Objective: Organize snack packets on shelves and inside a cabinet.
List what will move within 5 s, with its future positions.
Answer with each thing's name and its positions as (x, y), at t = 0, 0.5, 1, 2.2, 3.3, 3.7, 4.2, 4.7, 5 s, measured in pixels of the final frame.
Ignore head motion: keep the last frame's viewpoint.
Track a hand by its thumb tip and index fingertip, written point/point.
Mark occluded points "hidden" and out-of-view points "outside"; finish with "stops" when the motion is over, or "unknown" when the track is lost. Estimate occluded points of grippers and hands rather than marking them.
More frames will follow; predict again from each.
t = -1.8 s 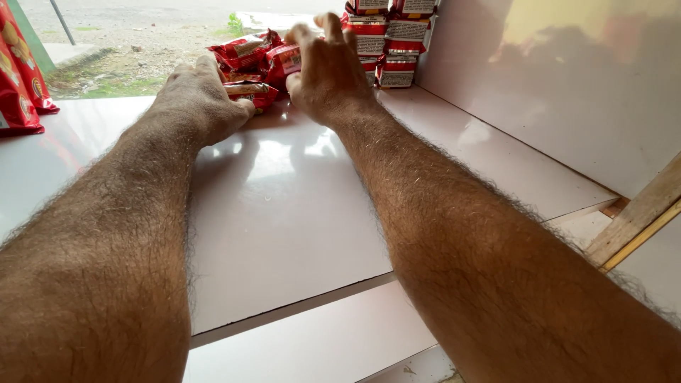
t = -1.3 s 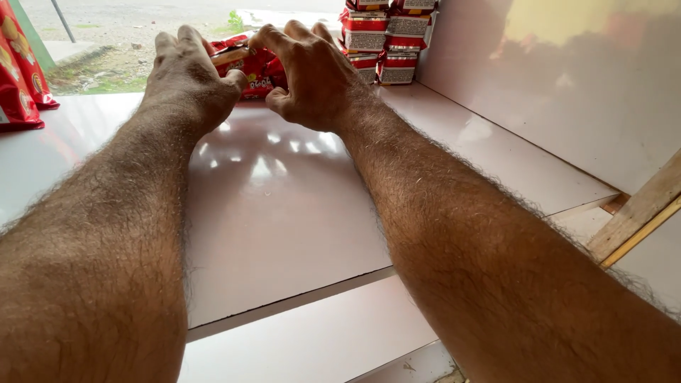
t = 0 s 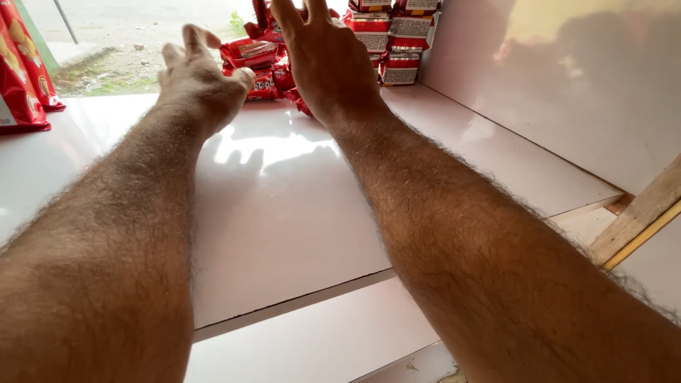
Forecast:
red biscuit packet: (268, 17) (276, 35) (272, 35) (259, 51) (310, 58) stops
red biscuit packet: (250, 51) (250, 51) (221, 46) (224, 58) (232, 65) (226, 63) (211, 63) stops
red biscuit packet: (263, 83) (253, 78) (254, 76) (251, 83) (252, 91) stops
left hand: (245, 80)/(212, 46) (258, 86)/(229, 67) (262, 89)/(243, 78) (251, 99)/(192, 59) (213, 115)/(221, 53) (222, 112)/(206, 58) (225, 116)/(213, 56) (229, 110)/(221, 74) (222, 97)/(205, 68)
right hand: (318, 34)/outside (273, 67)/(280, 24) (260, 73)/(293, 21) (257, 82)/(262, 38) (273, 116)/(251, 77) (276, 102)/(247, 64) (281, 92)/(253, 61) (270, 111)/(259, 78) (266, 115)/(248, 67)

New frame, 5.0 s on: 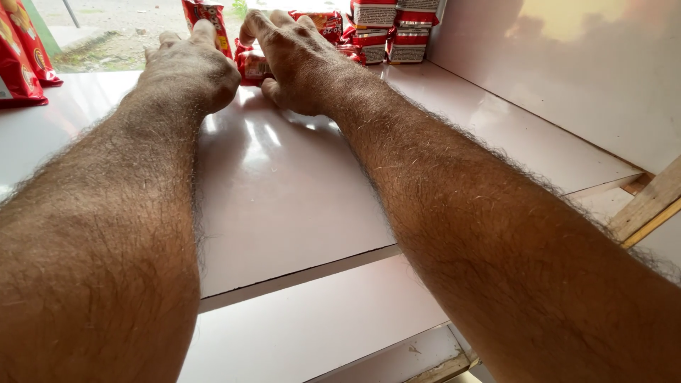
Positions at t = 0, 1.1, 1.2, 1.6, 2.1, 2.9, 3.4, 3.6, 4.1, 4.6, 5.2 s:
red biscuit packet: (206, 23) (232, 35) (215, 12) (261, 35) (278, 24) (281, 35) (287, 32) (280, 29) (278, 34) (286, 36) (274, 32)
red biscuit packet: hidden hidden hidden hidden (294, 79) (298, 70) (300, 64) (291, 66) (291, 69) (292, 69) (288, 74)
red biscuit packet: (253, 65) (267, 60) (266, 57) (254, 65) stops
left hand: (221, 71)/(203, 40) (229, 51)/outside (222, 28)/outside (259, 49)/(250, 25) (270, 56)/(219, 18) (268, 60)/(240, 26) (276, 54)/(255, 36) (274, 52)/(253, 35) (268, 58)/(251, 58) (269, 66)/(261, 48) (233, 64)/(236, 59)
right hand: (267, 90)/(247, 38) (269, 80)/(284, 41) (267, 78)/(288, 38) (269, 63)/(287, 4) (278, 58)/(288, 22) (273, 70)/(308, 10) (293, 94)/(354, 31) (304, 92)/(341, 26) (317, 91)/(347, 41) (297, 87)/(336, 28) (288, 64)/(303, 27)

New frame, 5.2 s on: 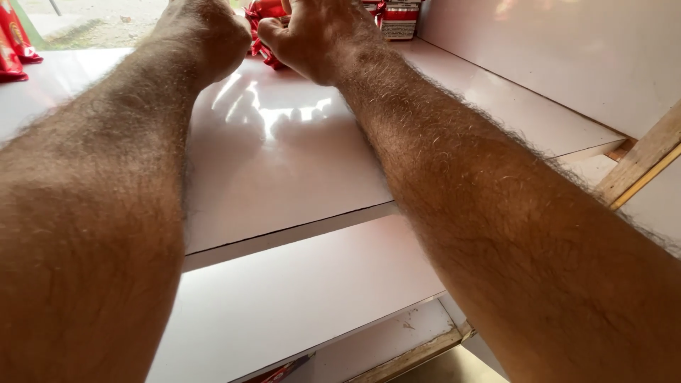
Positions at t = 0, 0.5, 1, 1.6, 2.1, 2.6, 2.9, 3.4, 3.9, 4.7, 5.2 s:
red biscuit packet: (266, 11) (274, 14) (250, 34) (280, 16) (280, 16) (280, 16) (280, 16) (280, 16) (280, 16) (280, 16) hidden
left hand: (222, 38)/(226, 35) (256, 84)/(231, 61) (229, 98)/(214, 85) (233, 120)/(213, 97) (226, 110)/(205, 93) (227, 112)/(205, 95) (238, 131)/(231, 118) (231, 126)/(214, 102) (218, 117)/(213, 95) (237, 124)/(207, 87) (236, 128)/(221, 88)
right hand: (276, 37)/(291, 0) (285, 36)/outside (247, 78)/(256, 35) (237, 103)/(253, 95) (234, 97)/(248, 67) (237, 104)/(260, 83) (250, 135)/(264, 121) (253, 104)/(271, 112) (240, 103)/(268, 104) (249, 110)/(275, 74) (239, 98)/(273, 52)

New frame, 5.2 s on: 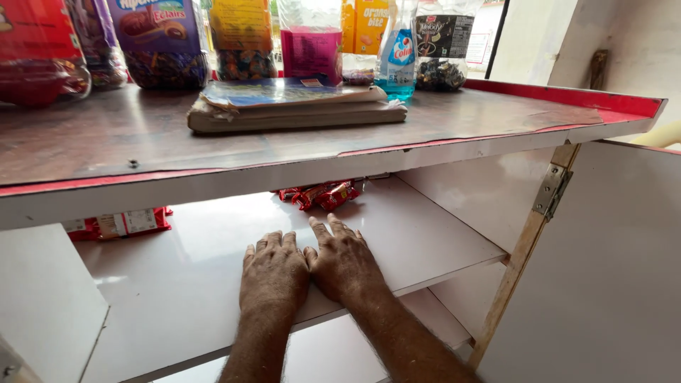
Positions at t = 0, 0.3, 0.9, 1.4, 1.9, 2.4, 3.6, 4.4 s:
red biscuit packet: (311, 197) (311, 197) (311, 197) (311, 197) hidden hidden (328, 201) hidden
left hand: (302, 262)/(290, 238) (304, 257)/(290, 235) (302, 257)/(290, 235) (306, 245)/(295, 215) (317, 223)/(302, 186) (313, 211)/(303, 189) (299, 200)/(300, 202) (310, 195)/(307, 195)
right hand: (305, 250)/(317, 219) (305, 251)/(317, 223) (305, 252)/(319, 225) (309, 239)/(323, 211) (314, 219)/(329, 199) (315, 214)/(332, 188) (322, 226)/(334, 195) (342, 193)/(344, 185)

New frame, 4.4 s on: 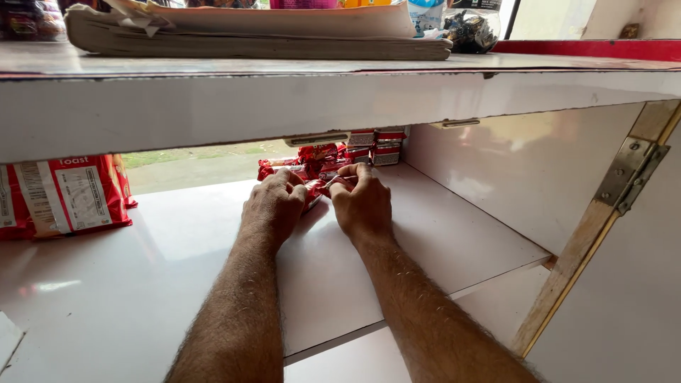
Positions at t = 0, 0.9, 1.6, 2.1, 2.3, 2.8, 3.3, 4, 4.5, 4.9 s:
red biscuit packet: (314, 189) (327, 190) (321, 199) (331, 195) (337, 190) (339, 183) (342, 176) (347, 170) stops
red biscuit packet: hidden (331, 201) (324, 213) (331, 208) (338, 203) (343, 194) (349, 187) (357, 184) stops
red biscuit packet: (343, 182) (357, 175) (346, 180) (344, 181) (339, 175) (337, 163) stops
red biscuit packet: (280, 168) (280, 168) (280, 168) (280, 168) (280, 168) (280, 168) (280, 168) (280, 168) (280, 168) (250, 166)
left hand: (301, 187)/(298, 188) (340, 211)/(317, 181) (326, 219)/(313, 190) (336, 222)/(323, 187) (342, 216)/(331, 180) (349, 224)/(305, 168) (350, 221)/(322, 168) (276, 206)/(251, 175) (259, 189)/(228, 155) (261, 184)/(233, 148)
right hand: (340, 184)/(342, 174) (362, 186)/(362, 165) (345, 190)/(352, 171) (378, 190)/(367, 167) (362, 169)/(363, 168) (336, 206)/(359, 181) (349, 196)/(361, 172) (300, 199)/(287, 165) (272, 190)/(259, 158) (271, 187)/(256, 152)

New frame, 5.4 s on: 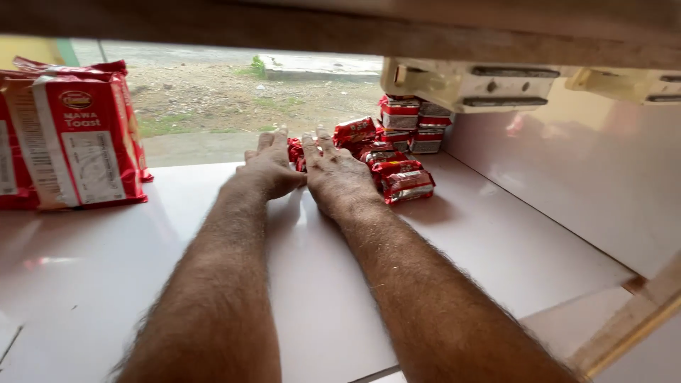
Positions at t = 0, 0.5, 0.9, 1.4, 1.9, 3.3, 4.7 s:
red biscuit packet: (299, 154) (310, 153) (313, 153) (310, 154) hidden (304, 196) (416, 232)
left hand: (323, 186)/(285, 132) (316, 176)/(307, 136) (311, 175)/(309, 157) (314, 174)/(314, 154) (294, 185)/(292, 166) (296, 222)/(277, 197) (452, 292)/(423, 249)
right hand: (318, 172)/(307, 136) (322, 165)/(318, 141) (322, 180)/(320, 143) (318, 182)/(323, 150) (298, 196)/(304, 174) (312, 239)/(313, 219) (483, 240)/(478, 228)

